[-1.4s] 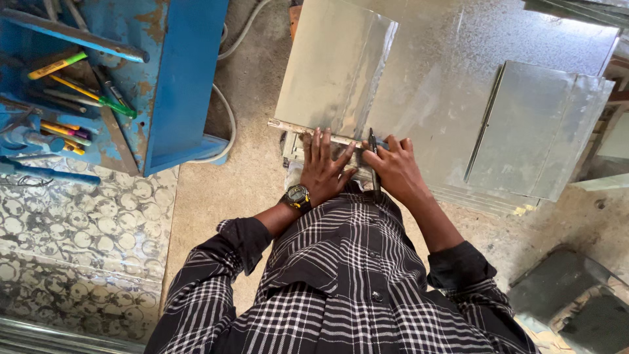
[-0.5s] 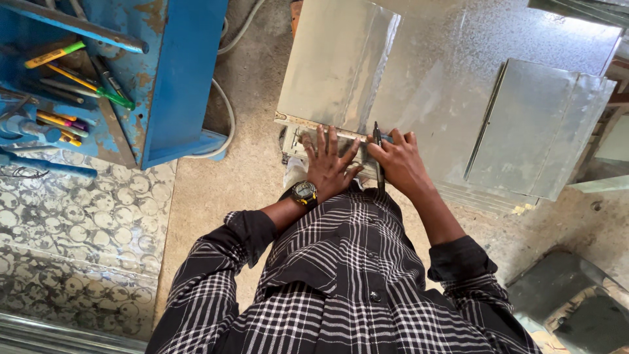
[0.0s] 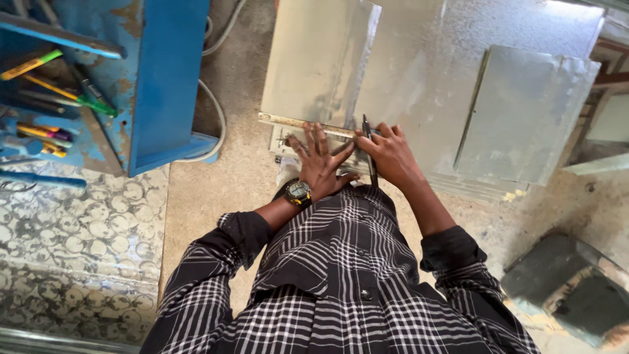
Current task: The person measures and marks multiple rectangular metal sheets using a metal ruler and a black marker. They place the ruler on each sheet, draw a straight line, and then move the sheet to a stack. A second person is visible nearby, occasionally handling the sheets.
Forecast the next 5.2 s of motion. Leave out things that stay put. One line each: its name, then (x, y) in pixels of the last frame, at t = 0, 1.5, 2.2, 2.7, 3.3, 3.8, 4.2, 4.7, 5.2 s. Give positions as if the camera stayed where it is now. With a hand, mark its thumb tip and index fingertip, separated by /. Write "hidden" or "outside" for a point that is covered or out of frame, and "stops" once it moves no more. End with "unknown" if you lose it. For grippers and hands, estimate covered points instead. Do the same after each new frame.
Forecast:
black marker: (371, 150) (380, 130) (378, 126) (378, 127) (379, 126) (369, 140) (372, 157) (448, 165) (452, 179)
small tape measure: (332, 130) (330, 130) (330, 133) (330, 132) (330, 131) (329, 131) (361, 150) (436, 154) (443, 169)
rectangular metal sheet: (319, 59) (319, 59) (319, 59) (319, 59) (319, 59) (319, 59) (310, 77) outside outside
left hand: (359, 178)/(355, 140) (360, 180)/(354, 134) (360, 181)/(356, 134) (361, 180)/(356, 134) (362, 179)/(357, 132) (356, 169)/(348, 131) (262, 114)/(262, 123) outside outside
right hand: (370, 148)/(358, 137) (360, 129)/(362, 121) (356, 130)/(359, 124) (357, 131)/(359, 124) (358, 124)/(361, 118) (351, 147)/(358, 127) (362, 158)/(364, 151) (426, 150)/(447, 150) (433, 167)/(452, 167)

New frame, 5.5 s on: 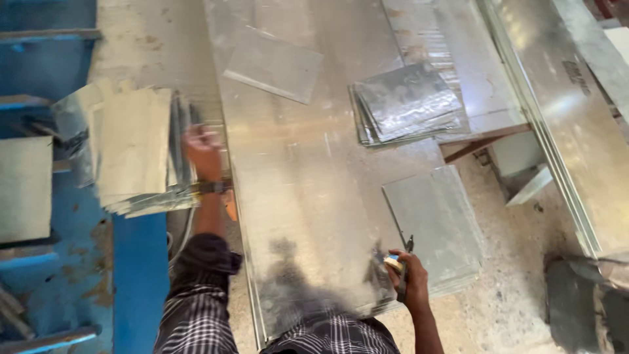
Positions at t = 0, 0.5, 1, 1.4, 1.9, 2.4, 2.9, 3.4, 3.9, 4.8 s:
black marker: (405, 269) (424, 292) (438, 313) (444, 326) (434, 313) (346, 287) (319, 228) (318, 207) (317, 208) (312, 198)
small tape measure: (393, 263) (412, 279) (427, 298) (432, 311) (419, 303) (329, 286) (275, 224) (276, 215) stops
rectangular metal sheet: (432, 226) (432, 226) (421, 234) (380, 240) (280, 257) (255, 262) stops
left hand: (208, 132)/(200, 128) (394, 163)/(386, 157) (381, 207)/(368, 192) (331, 201)/(334, 196) (260, 200)/(263, 196) (307, 262)/(310, 262) (218, 221)/(218, 227) (205, 242)/(200, 241) (316, 229)/(298, 209) (317, 228)/(301, 208)
right hand: (388, 265)/(398, 259) (404, 279)/(420, 279) (418, 297)/(436, 300) (423, 308)/(442, 313) (407, 300)/(427, 301) (324, 291)/(336, 282) (319, 226)/(307, 223) (321, 207)/(314, 206) (319, 208)/(311, 206) (303, 206)/(299, 196)

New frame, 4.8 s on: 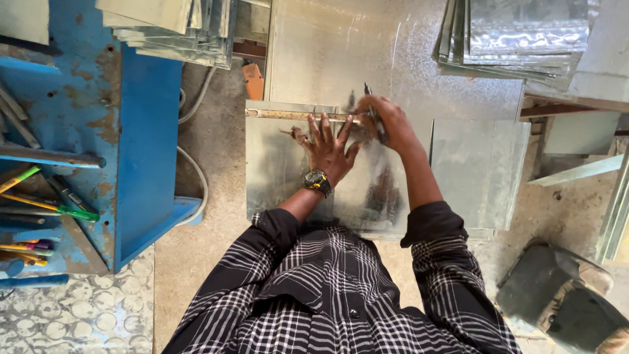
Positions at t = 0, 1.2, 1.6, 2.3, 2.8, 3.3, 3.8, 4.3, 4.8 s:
black marker: (375, 113) (366, 101) (365, 102) (366, 100) (363, 101) (369, 103) (368, 125) (361, 196) (366, 199)
small tape measure: (318, 116) (310, 116) (308, 117) (307, 116) (306, 116) (308, 116) (315, 119) (306, 185) (313, 191)
left hand: (358, 146)/(350, 116) (358, 143)/(349, 117) (359, 144)/(350, 118) (358, 143)/(350, 117) (358, 143)/(349, 117) (358, 142)/(350, 115) (354, 146)/(347, 118) (349, 214)/(343, 185) (355, 222)/(347, 188)
right hand: (361, 118)/(361, 105) (349, 114)/(350, 104) (349, 115)/(348, 104) (349, 109)/(348, 101) (348, 109)/(346, 101) (357, 98)/(350, 87) (367, 127)/(361, 117) (352, 199)/(351, 189) (358, 201)/(355, 193)

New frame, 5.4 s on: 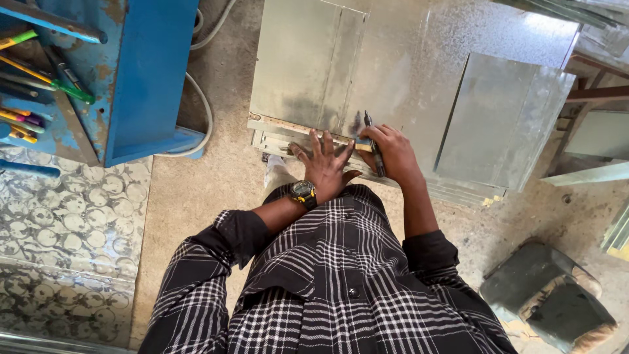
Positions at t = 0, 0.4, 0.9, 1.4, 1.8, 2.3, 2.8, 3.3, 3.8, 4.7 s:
black marker: (374, 145) (376, 140) (376, 125) (375, 122) (373, 122) (373, 121) (375, 120) (377, 120) (375, 122) (370, 136)
small tape measure: (320, 135) (321, 135) (315, 131) (315, 127) (315, 124) (314, 123) (314, 124) (315, 124) (314, 123) (333, 133)
left hand: (358, 173)/(352, 140) (359, 175)/(355, 140) (359, 172)/(356, 136) (360, 170)/(355, 134) (359, 168)/(357, 133) (360, 167)/(358, 132) (360, 167)/(358, 134) (361, 167)/(359, 134) (360, 165)/(358, 131) (316, 125)/(301, 105)
right hand: (359, 152)/(363, 136) (356, 148)/(364, 132) (357, 118)/(362, 109) (355, 127)/(359, 121) (356, 125)/(358, 120) (356, 125)/(358, 119) (356, 123)/(360, 116) (357, 121)/(361, 114) (357, 126)/(359, 120) (359, 140)/(360, 125)

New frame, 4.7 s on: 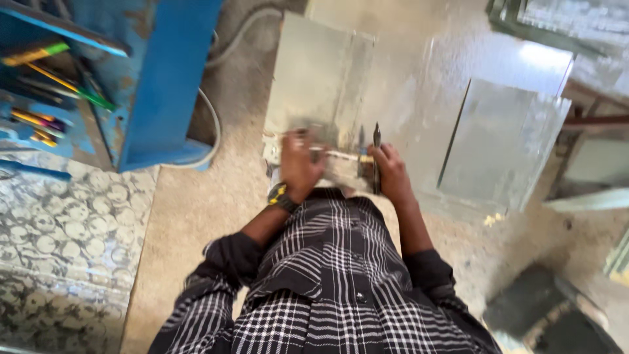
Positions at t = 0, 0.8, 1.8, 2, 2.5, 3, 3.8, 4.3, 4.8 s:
black marker: (376, 159) (440, 195) (466, 238) (463, 255) (472, 281) (454, 229) (369, 144) (405, 114) (405, 100)
small tape measure: (342, 155) (427, 185) (458, 222) (458, 239) (469, 264) (442, 214) (354, 133) (351, 90) (357, 82)
rectangular metal sheet: (318, 84) (273, 43) outside stops
rectangular metal sheet: (503, 146) (503, 146) (503, 146) (503, 146) (492, 159) (319, 119) (311, 116) stops
left hand: (326, 147)/(313, 128) (210, 54)/(205, 57) (366, 58)/(366, 60) (431, 143)/(422, 148) (454, 151)/(451, 146) (279, 96)/(279, 103) (348, 122)/(344, 133) (285, 49)/(276, 53) (303, 60)/(292, 52)
right hand: (366, 163)/(368, 149) (417, 184)/(437, 184) (447, 217)/(469, 227) (447, 233)/(467, 245) (458, 258)/(476, 270) (432, 212)/(452, 217) (353, 145)/(361, 139) (397, 116)/(399, 104) (396, 102)/(398, 92)

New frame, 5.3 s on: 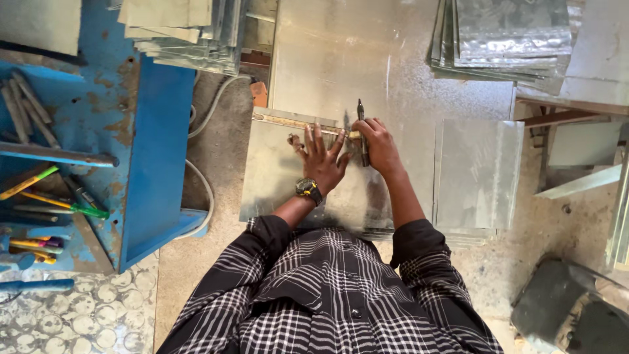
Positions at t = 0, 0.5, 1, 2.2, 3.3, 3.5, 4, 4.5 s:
black marker: (363, 133) (363, 120) (364, 115) (363, 116) (367, 130) (362, 134) (357, 172) (344, 203)
small tape measure: (314, 127) (313, 129) (307, 128) (305, 128) (315, 128) (314, 129) (303, 162) (294, 197)
left hand: (350, 154)/(344, 130) (352, 157)/(343, 131) (352, 156)/(343, 132) (349, 157)/(343, 132) (350, 156)/(343, 132) (349, 155)/(342, 131) (336, 193)/(331, 166) (331, 219)/(324, 195)
right hand: (361, 137)/(355, 127) (347, 120)/(348, 112) (345, 125)/(349, 119) (345, 123)/(348, 117) (353, 128)/(357, 114) (351, 140)/(352, 121) (340, 176)/(344, 161) (331, 207)/(333, 196)

